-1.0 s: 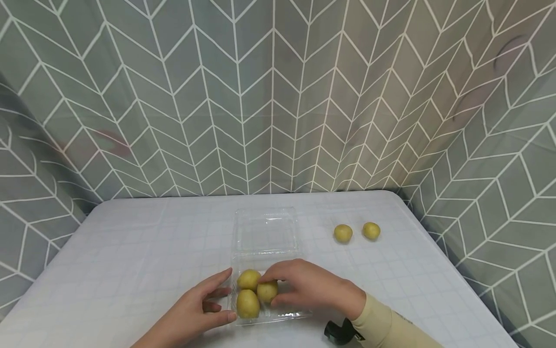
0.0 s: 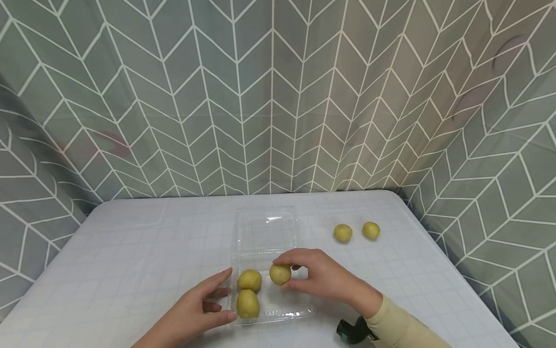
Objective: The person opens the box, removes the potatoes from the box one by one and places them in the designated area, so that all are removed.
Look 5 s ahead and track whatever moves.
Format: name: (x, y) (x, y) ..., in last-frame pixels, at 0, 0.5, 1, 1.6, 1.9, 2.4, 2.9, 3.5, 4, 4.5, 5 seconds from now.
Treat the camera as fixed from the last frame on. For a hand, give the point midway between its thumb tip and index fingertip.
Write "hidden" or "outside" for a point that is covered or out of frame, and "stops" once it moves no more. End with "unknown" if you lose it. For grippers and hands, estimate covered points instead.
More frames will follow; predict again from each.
small round yellow potato: (280, 274) (290, 268) (298, 266) (309, 264) (316, 265) (328, 266) (334, 266) (337, 267) stops
right hand: (277, 281) (287, 274) (295, 272) (306, 270) (314, 270) (326, 270) (331, 271) (335, 272) stops

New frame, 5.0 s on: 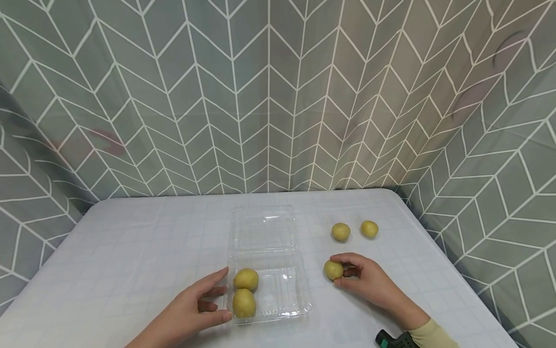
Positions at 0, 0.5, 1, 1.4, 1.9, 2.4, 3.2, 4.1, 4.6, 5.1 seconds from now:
right hand: (332, 274) (332, 274) (333, 273) (334, 270) (337, 260) (329, 254) (306, 252) (282, 259) (271, 265) (259, 271)

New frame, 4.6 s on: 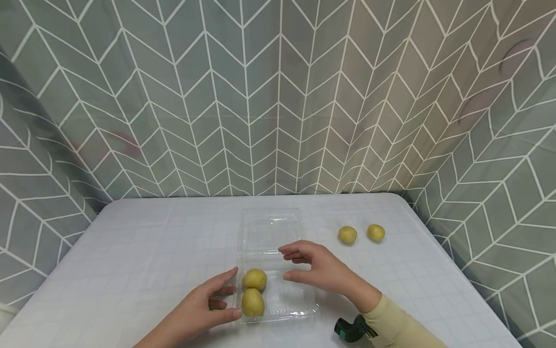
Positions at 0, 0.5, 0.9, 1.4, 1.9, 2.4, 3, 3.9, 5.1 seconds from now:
oval yellow potato: (255, 280) (255, 280) (255, 280) (255, 280) (255, 281) (255, 280) (258, 279) (270, 273) (302, 256)
right hand: (279, 266) (268, 272) (265, 278) (260, 286) (252, 287) (250, 285) (253, 286) (261, 280) (293, 262)

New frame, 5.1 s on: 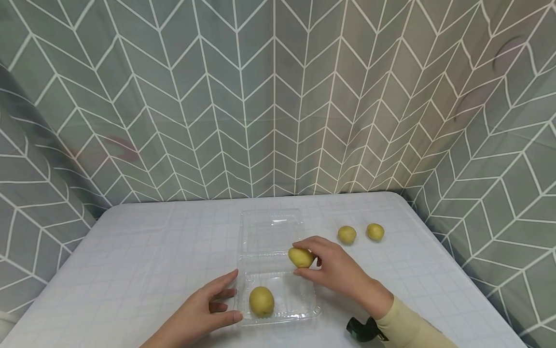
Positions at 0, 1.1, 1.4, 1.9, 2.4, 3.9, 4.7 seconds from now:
oval yellow potato: (301, 257) (338, 253) (346, 253) (362, 256) (374, 259) (373, 268) (370, 268)
right hand: (292, 263) (330, 257) (339, 256) (356, 260) (368, 262) (365, 271) (369, 270)

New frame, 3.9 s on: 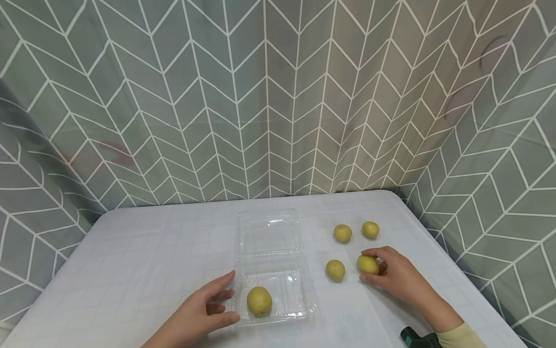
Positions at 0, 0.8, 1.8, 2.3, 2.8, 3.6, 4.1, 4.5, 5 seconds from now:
large yellow potato: (259, 302) (259, 302) (259, 302) (259, 302) (259, 302) (259, 302) (259, 302) (260, 302) (266, 284)
right hand: (361, 269) (364, 267) (339, 252) (308, 259) (277, 274) (248, 304) (252, 312) (251, 311) (258, 293)

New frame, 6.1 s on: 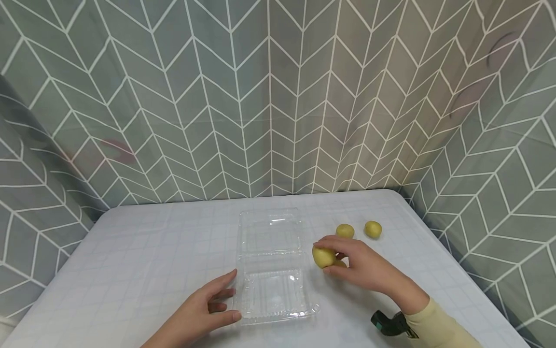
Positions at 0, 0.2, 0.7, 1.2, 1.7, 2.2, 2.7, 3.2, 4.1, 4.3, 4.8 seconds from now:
large yellow potato: (324, 255) (334, 251) (357, 248) (377, 245) (392, 248) (400, 252) (400, 257) stops
right hand: (320, 263) (329, 259) (353, 253) (372, 250) (387, 251) (397, 254) (397, 259) stops

